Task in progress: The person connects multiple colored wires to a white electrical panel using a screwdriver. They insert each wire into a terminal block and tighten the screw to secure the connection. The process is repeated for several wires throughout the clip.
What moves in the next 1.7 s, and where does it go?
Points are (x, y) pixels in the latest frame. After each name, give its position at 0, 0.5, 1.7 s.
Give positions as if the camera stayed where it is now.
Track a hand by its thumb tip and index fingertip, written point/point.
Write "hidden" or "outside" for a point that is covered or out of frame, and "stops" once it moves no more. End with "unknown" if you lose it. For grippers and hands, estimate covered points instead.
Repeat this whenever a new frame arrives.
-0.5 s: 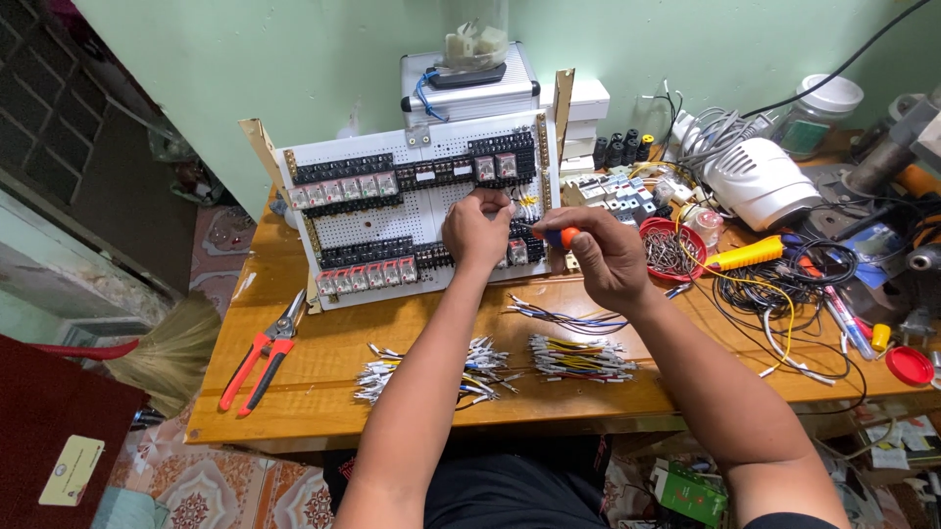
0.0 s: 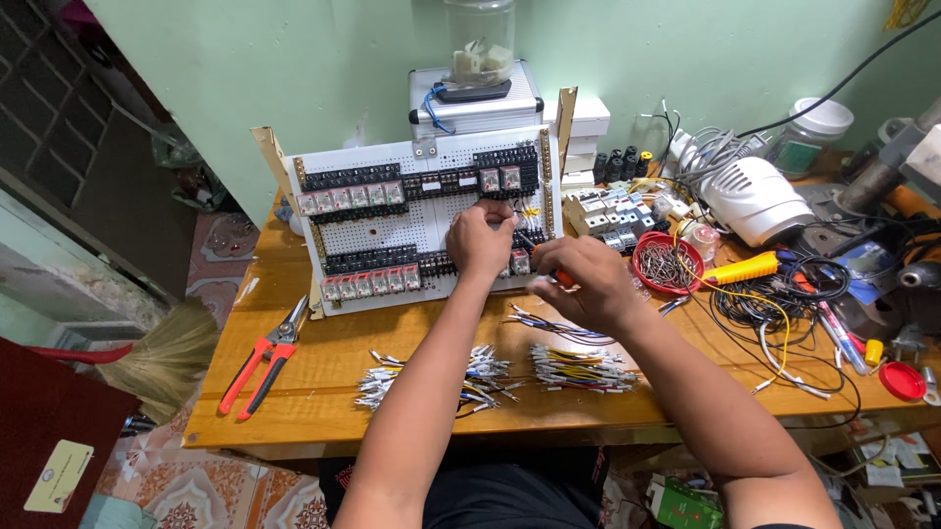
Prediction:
screwdriver with orange and black handle: (553, 267) (536, 251) hidden
right hand: (524, 283)/(537, 272) (538, 264)/(533, 257) (530, 282)/(533, 280)

